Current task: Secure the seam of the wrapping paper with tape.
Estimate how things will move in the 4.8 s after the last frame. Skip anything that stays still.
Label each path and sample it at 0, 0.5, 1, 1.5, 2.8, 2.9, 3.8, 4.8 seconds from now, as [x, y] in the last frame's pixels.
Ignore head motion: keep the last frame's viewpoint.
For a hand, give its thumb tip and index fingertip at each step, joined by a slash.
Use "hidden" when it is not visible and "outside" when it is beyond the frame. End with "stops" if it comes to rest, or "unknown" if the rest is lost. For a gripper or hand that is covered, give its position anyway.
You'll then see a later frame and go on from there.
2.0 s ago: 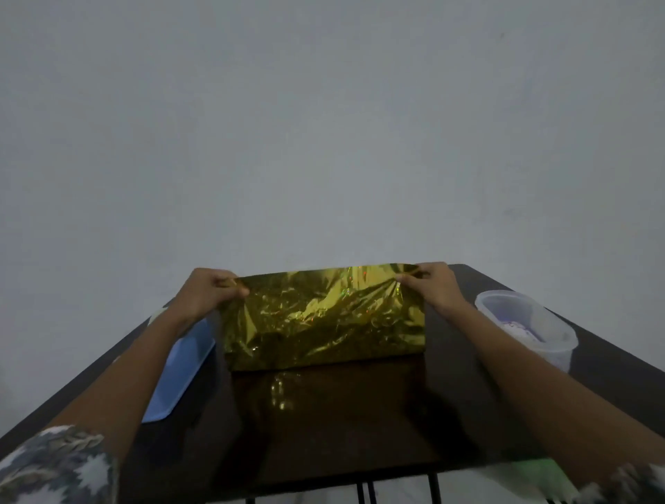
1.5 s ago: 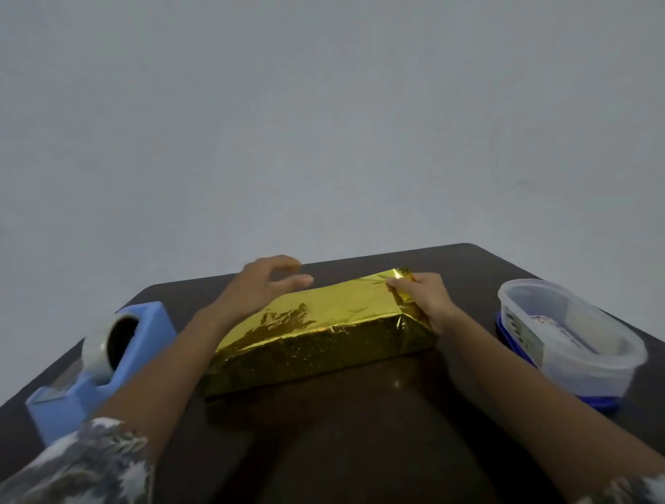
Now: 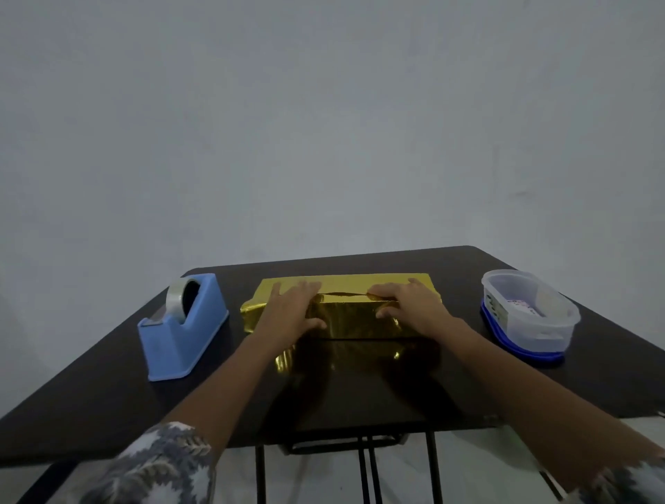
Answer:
left hand: [327, 320]/[322, 282] [325, 315]/[324, 299] [326, 317]/[325, 295] [324, 314]/[322, 290] [169, 313]/[160, 318] [168, 306]/[161, 309] [145, 321]/[142, 321] [161, 348]/[149, 367]
right hand: [374, 310]/[366, 285] [335, 318]/[334, 281] [392, 293]/[394, 265] [338, 318]/[339, 288] [336, 316]/[338, 285] stops

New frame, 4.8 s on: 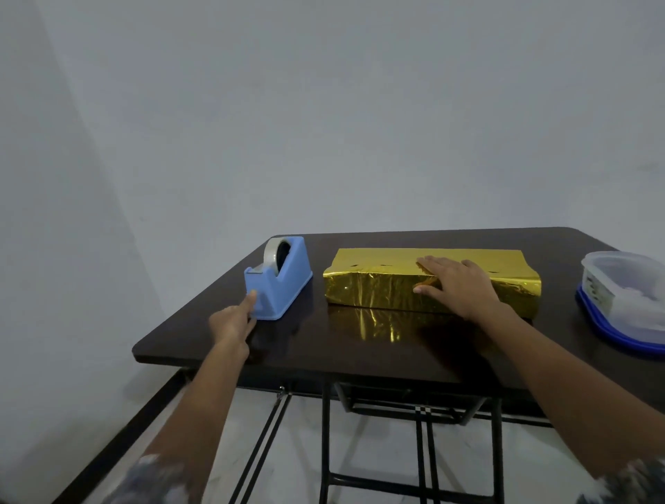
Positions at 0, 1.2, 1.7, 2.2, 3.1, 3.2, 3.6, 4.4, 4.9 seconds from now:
piece of clear tape: hidden [440, 247] [421, 238] [424, 245] [438, 256] [439, 256] [438, 263] [437, 267] [436, 271]
left hand: [258, 294]/[250, 307] [436, 249]/[423, 266] [418, 223]/[415, 243] [425, 236]/[420, 247] [442, 246]/[430, 261] [443, 246]/[429, 261] [443, 254]/[427, 264] [438, 263]/[426, 264] [439, 266]/[427, 265]
right hand: [412, 284]/[417, 251] [453, 234]/[440, 238] [428, 257]/[435, 239] [441, 281]/[441, 257] [444, 290]/[448, 265] [445, 291]/[449, 265] [444, 290]/[448, 265] [444, 296]/[450, 270] [442, 291]/[448, 257]

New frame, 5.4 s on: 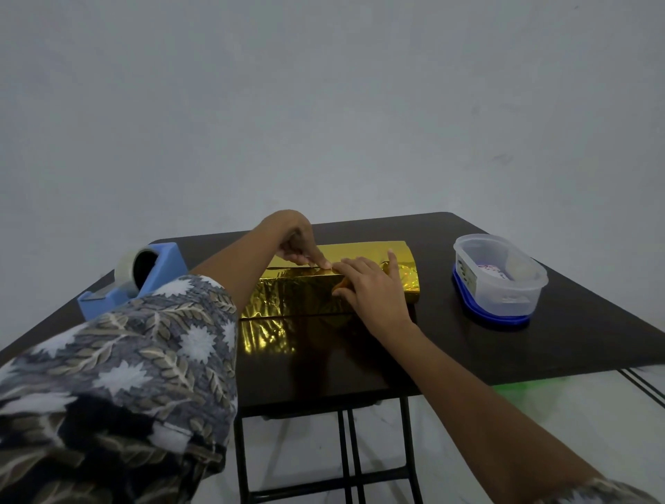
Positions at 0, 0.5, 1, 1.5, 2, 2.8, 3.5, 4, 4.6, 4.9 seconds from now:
piece of clear tape: hidden hidden hidden hidden hidden [88, 293] [95, 307] [182, 293] [293, 276] [298, 272]
left hand: [329, 266]/[308, 263] [302, 268]/[271, 260] [308, 267]/[271, 271] [143, 264]/[113, 276] [124, 286]/[107, 295] [82, 297]/[88, 304] [108, 306]/[110, 320] [124, 328]/[123, 342] [300, 287]/[292, 292] [300, 281]/[292, 289]
right hand: [336, 291]/[338, 265] [335, 286]/[336, 262] [335, 285]/[335, 260] [272, 296]/[278, 263] [99, 306]/[128, 287] [106, 303]/[131, 289] [111, 306]/[135, 284] [159, 305]/[162, 283] [293, 264]/[292, 274] [297, 269]/[296, 271]

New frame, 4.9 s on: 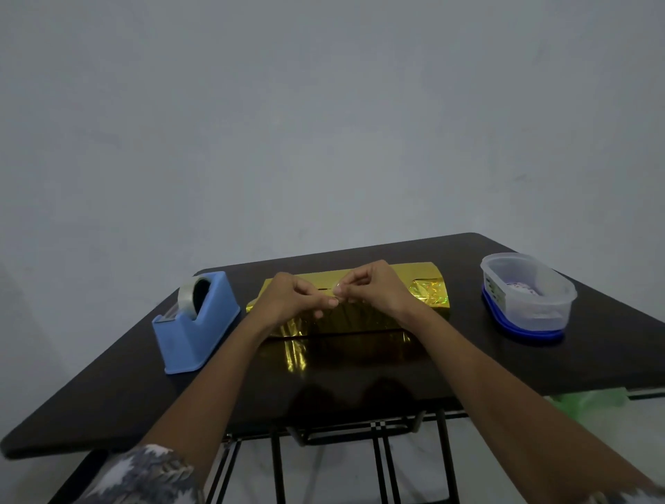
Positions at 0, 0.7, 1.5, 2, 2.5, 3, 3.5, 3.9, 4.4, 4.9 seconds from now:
piece of clear tape: [336, 292] [328, 270] [327, 269] [322, 282] [324, 287] [323, 292] [315, 292] hidden hidden hidden
left hand: [337, 300]/[330, 307] [317, 263]/[318, 265] [324, 265]/[313, 273] [326, 279]/[310, 281] [325, 285]/[312, 285] [324, 287]/[306, 290] [302, 292]/[272, 298] [323, 283]/[328, 276] [314, 306]/[311, 282] [243, 267]/[230, 258]
right hand: [334, 289]/[333, 292] [334, 271]/[333, 274] [334, 306]/[345, 264] [335, 306]/[345, 268] [335, 306]/[345, 269] [335, 307]/[349, 268] [334, 308]/[343, 264] [336, 306]/[337, 275] [337, 309]/[325, 277] [321, 296]/[324, 262]

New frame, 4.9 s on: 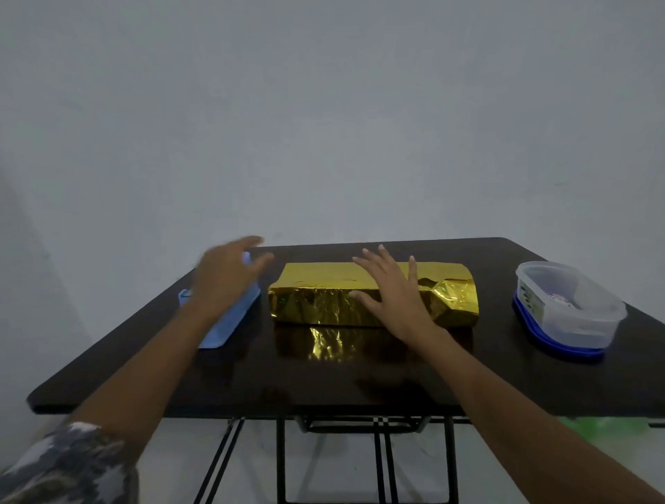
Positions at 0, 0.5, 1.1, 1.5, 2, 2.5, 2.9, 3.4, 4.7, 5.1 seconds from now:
piece of clear tape: hidden hidden hidden [191, 291] [270, 278] [357, 263] [404, 252] [405, 276] [408, 266] [412, 269]
left hand: [272, 249]/[258, 239] [205, 286]/[193, 295] [197, 281]/[193, 284] [192, 296]/[193, 307] [198, 312]/[193, 325] [355, 275]/[357, 280] [404, 260]/[404, 260] [415, 270]/[412, 261] [403, 265]/[411, 228] [402, 269]/[413, 236]
right hand: [349, 287]/[354, 253] [199, 302]/[213, 287] [205, 302]/[218, 289] [208, 305]/[221, 286] [240, 297]/[245, 269] [435, 266]/[458, 279] [430, 285]/[440, 294] [434, 280]/[445, 287] [417, 259]/[412, 288] [410, 269]/[411, 282]

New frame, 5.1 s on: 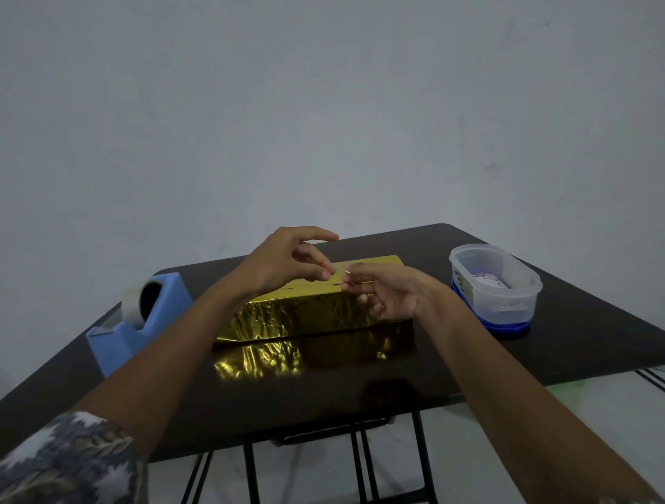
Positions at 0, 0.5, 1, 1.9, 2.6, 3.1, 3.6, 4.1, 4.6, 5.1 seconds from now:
piece of clear tape: [341, 271] [331, 262] [330, 251] [355, 266] [356, 278] [354, 283] [353, 283] [350, 283] hidden hidden
left hand: [330, 273]/[339, 237] [321, 280]/[308, 257] [319, 241]/[323, 253] [352, 259]/[336, 266] [356, 273]/[342, 274] [355, 279]/[338, 279] [357, 278]/[335, 282] [331, 283]/[301, 287] [313, 260]/[289, 269] [312, 297]/[306, 280]
right hand: [340, 271]/[341, 285] [343, 248]/[340, 257] [344, 233]/[339, 242] [357, 277]/[373, 284] [365, 276]/[382, 282] [364, 276]/[381, 283] [364, 277]/[378, 285] [361, 274]/[377, 279] [367, 275]/[376, 282] [319, 288]/[318, 274]

